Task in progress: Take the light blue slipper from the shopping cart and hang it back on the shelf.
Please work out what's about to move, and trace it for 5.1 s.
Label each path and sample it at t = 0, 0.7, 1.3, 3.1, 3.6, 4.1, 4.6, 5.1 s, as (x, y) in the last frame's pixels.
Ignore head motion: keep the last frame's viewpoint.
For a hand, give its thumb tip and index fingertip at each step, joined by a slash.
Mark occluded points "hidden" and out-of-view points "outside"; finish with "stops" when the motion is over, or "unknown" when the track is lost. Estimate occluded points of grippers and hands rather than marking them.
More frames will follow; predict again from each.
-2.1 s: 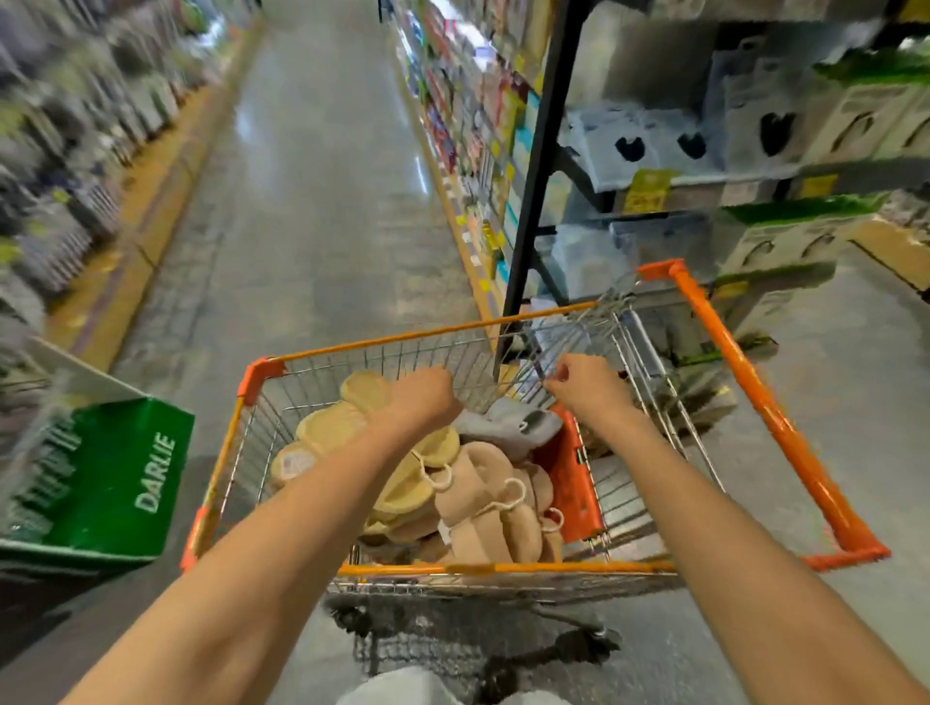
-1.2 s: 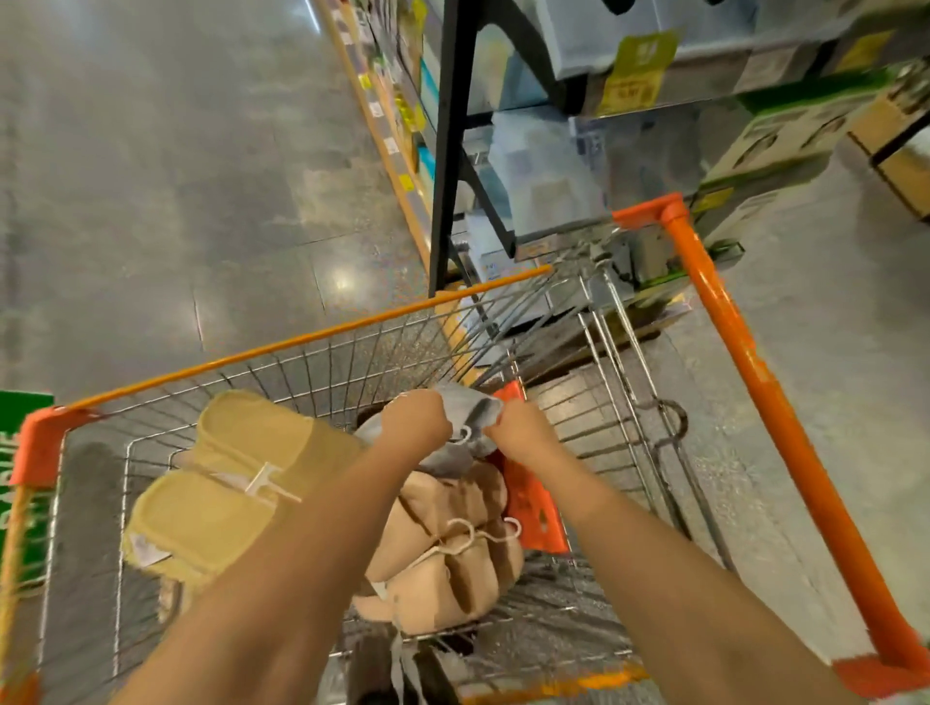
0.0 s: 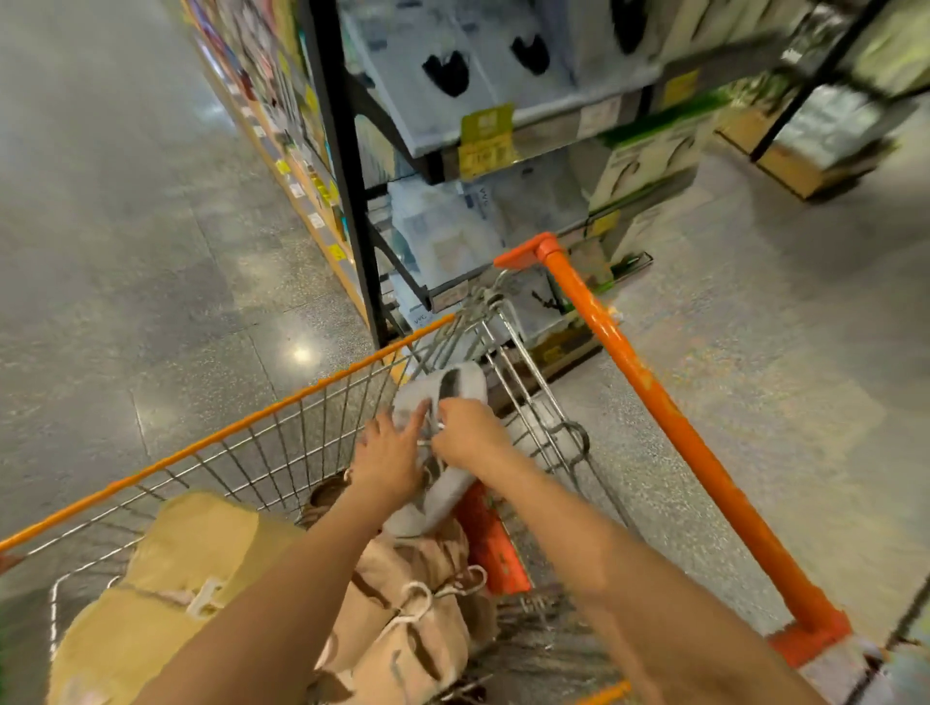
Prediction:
light blue pair of slippers: (433, 443) outside hidden hidden hidden hidden hidden hidden
left hand: (422, 457)/(422, 392) outside unknown
right hand: (437, 432)/(438, 427) outside unknown

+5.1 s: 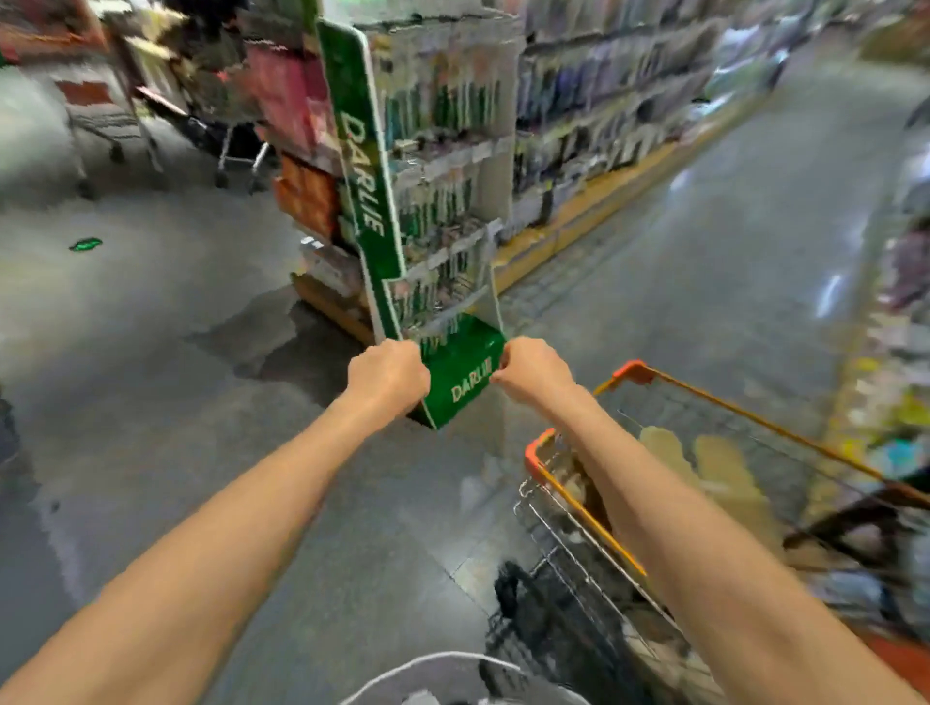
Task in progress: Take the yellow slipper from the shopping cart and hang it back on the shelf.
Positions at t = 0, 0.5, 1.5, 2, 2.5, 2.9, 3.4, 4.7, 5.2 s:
yellow pair of slippers: (705, 483) (705, 483) (713, 491) (746, 524) outside outside hidden hidden hidden
left hand: (415, 360)/(411, 367) (664, 427)/(655, 425) (742, 522)/(736, 501) (737, 494)/(736, 488) outside outside unknown
right hand: (500, 374)/(507, 373) (802, 508)/(813, 525) (741, 596)/(740, 602) (818, 574)/(802, 571) outside outside unknown

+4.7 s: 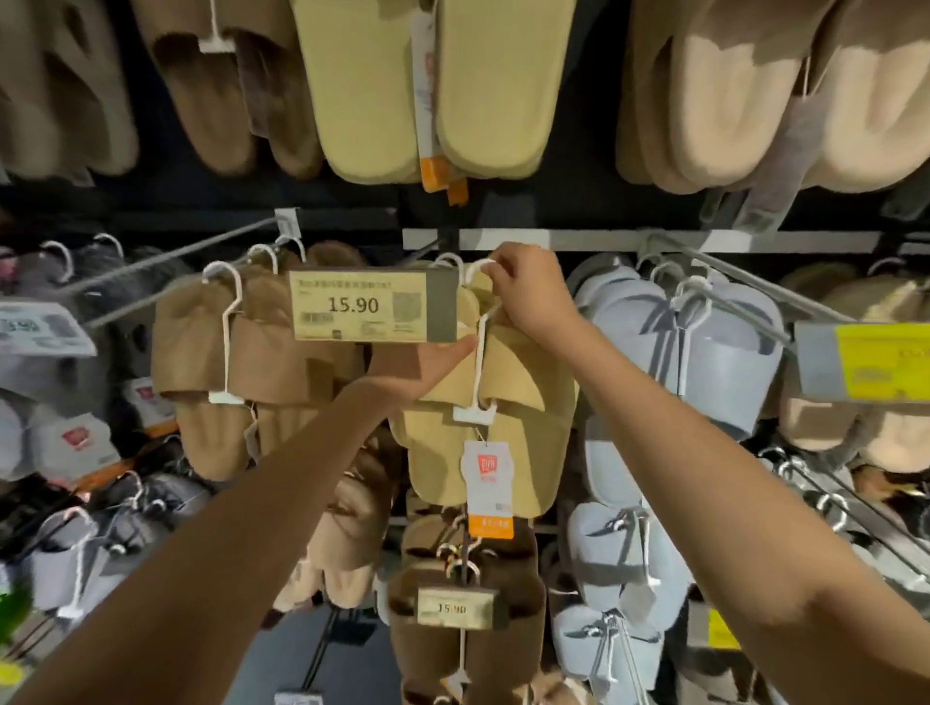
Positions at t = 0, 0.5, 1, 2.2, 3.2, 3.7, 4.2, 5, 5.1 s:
yellow pair of slippers: (480, 400) (448, 384) (443, 404) hidden hidden hidden hidden hidden hidden
right hand: (487, 260)/(491, 281) (436, 254)/(432, 262) (441, 278)/(427, 274) unknown

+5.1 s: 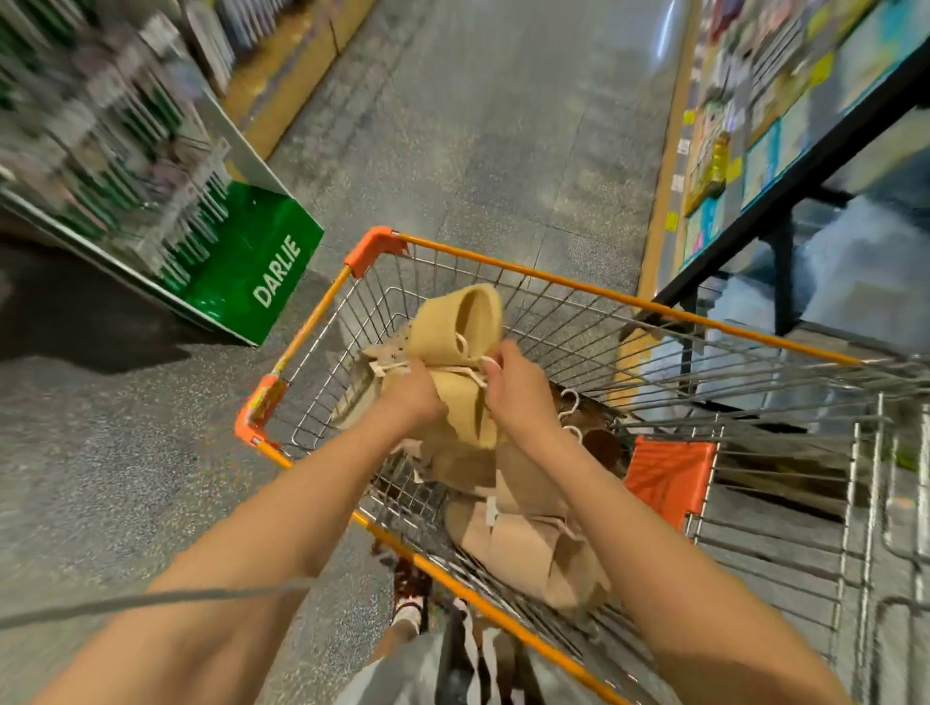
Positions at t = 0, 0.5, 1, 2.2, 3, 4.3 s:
yellow pair of slippers: (453, 375) (369, 258) outside hidden hidden hidden
left hand: (441, 398)/(417, 358) (346, 261)/(282, 189) outside unknown
right hand: (488, 357)/(486, 360) (277, 132)/(289, 139) unknown

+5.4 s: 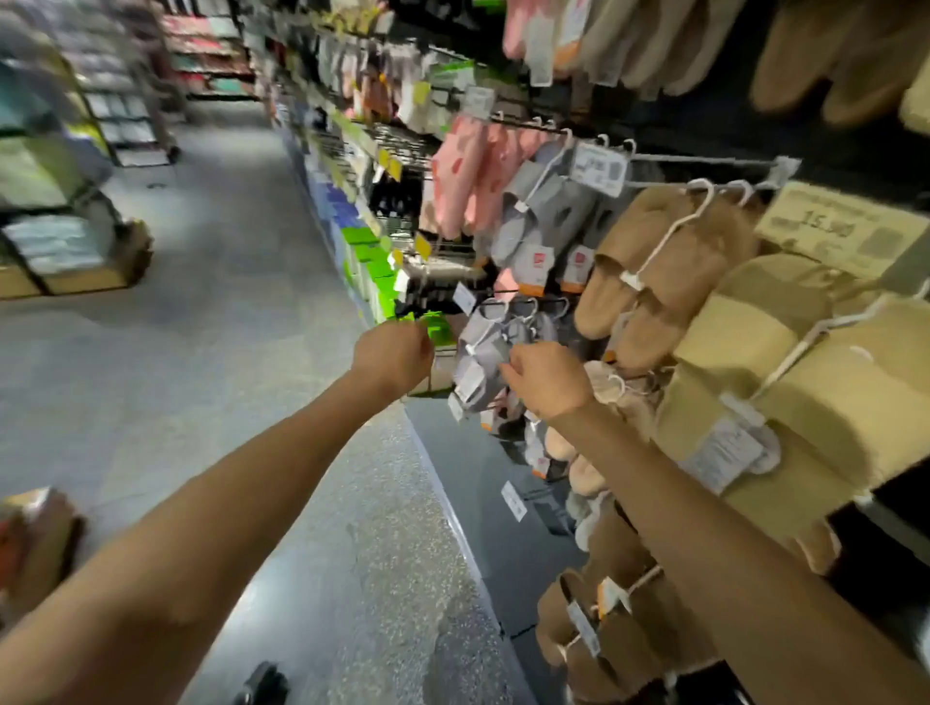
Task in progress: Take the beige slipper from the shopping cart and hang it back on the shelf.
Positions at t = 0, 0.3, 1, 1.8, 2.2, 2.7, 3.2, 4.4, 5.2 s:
left hand: (424, 337)/(415, 343) (121, 483)/(112, 490) unknown
right hand: (503, 353)/(520, 369) (250, 439)/(281, 446) outside outside outside outside unknown

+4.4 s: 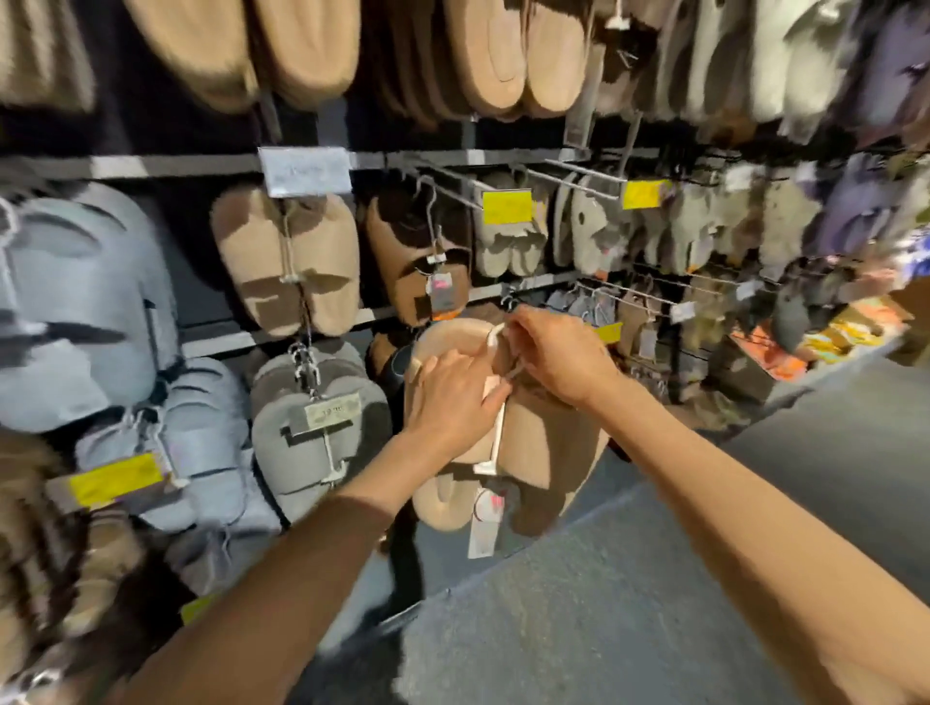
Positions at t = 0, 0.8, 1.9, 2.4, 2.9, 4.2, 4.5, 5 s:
beige pair of slippers: (506, 429) (349, 358) hidden hidden (312, 295) hidden hidden hidden
left hand: (505, 375)/(490, 351) (343, 282)/(326, 294) unknown
right hand: (511, 336)/(509, 324) (338, 237)/(344, 243) unknown

